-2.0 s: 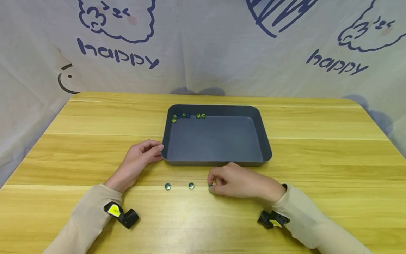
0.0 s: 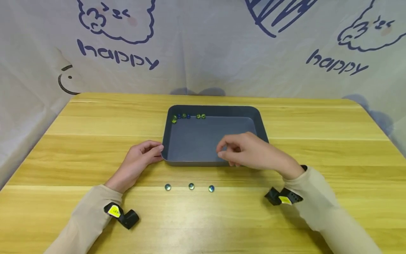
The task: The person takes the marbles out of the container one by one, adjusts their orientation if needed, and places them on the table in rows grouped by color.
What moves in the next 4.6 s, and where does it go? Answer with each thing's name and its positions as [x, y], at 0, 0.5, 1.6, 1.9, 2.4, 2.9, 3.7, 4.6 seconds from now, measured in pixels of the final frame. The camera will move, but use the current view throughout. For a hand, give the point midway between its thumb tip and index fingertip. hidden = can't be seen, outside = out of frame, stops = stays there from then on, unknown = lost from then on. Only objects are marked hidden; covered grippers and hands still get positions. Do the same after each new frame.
blue glass marble: [188, 116] [188, 116] hidden hidden hidden [199, 123] [222, 158] [231, 185]
right hand: [216, 154] [200, 112] [185, 117] [186, 118] [190, 110] [198, 124] [220, 158] [229, 184]

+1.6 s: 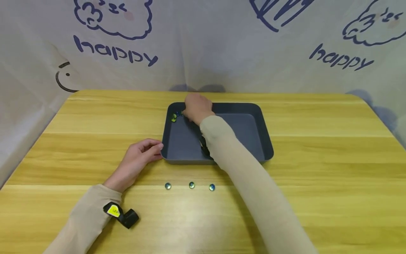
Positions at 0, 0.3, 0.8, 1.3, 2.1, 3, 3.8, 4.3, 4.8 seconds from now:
blue glass marble: hidden hidden hidden [199, 121] [222, 157] [231, 185] stops
right hand: [185, 115] [186, 115] [190, 108] [198, 122] [221, 158] [229, 183] stops

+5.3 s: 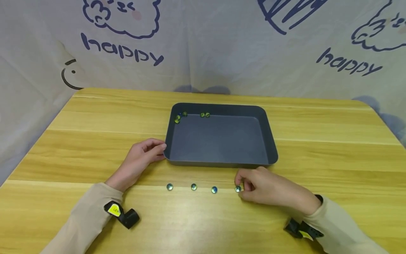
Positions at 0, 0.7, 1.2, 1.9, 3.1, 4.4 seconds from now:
right hand: [234, 188] [234, 188] [234, 189] [233, 189] [237, 189] [189, 108]

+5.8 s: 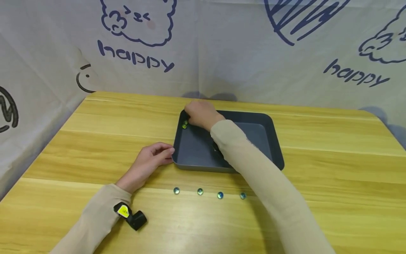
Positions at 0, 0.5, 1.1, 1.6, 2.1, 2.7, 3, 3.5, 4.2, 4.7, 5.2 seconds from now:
blue glass marble: hidden [198, 107] [218, 102] [222, 110] [230, 136] [239, 165] [245, 176] [253, 191] [267, 203] [267, 199] [268, 198]
right hand: [191, 118] [196, 109] [216, 105] [220, 113] [229, 137] [238, 165] [243, 175] [251, 188] [264, 199] [263, 196] [263, 195]

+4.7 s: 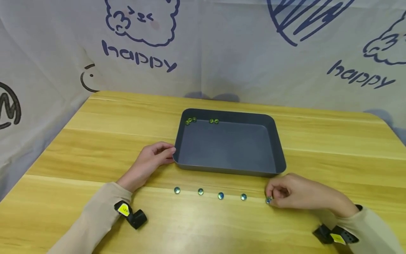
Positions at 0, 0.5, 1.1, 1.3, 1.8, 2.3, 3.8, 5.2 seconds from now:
right hand: [264, 197] [264, 196] [264, 197] [264, 197] [264, 198] [263, 197] [244, 125] [213, 121]

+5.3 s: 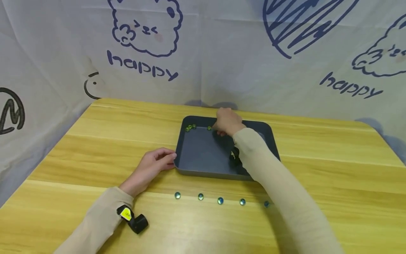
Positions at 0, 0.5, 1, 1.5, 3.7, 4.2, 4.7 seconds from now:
yellow-green glass marble: [214, 128] [214, 119] [211, 122] [215, 130] hidden [174, 225] [174, 225]

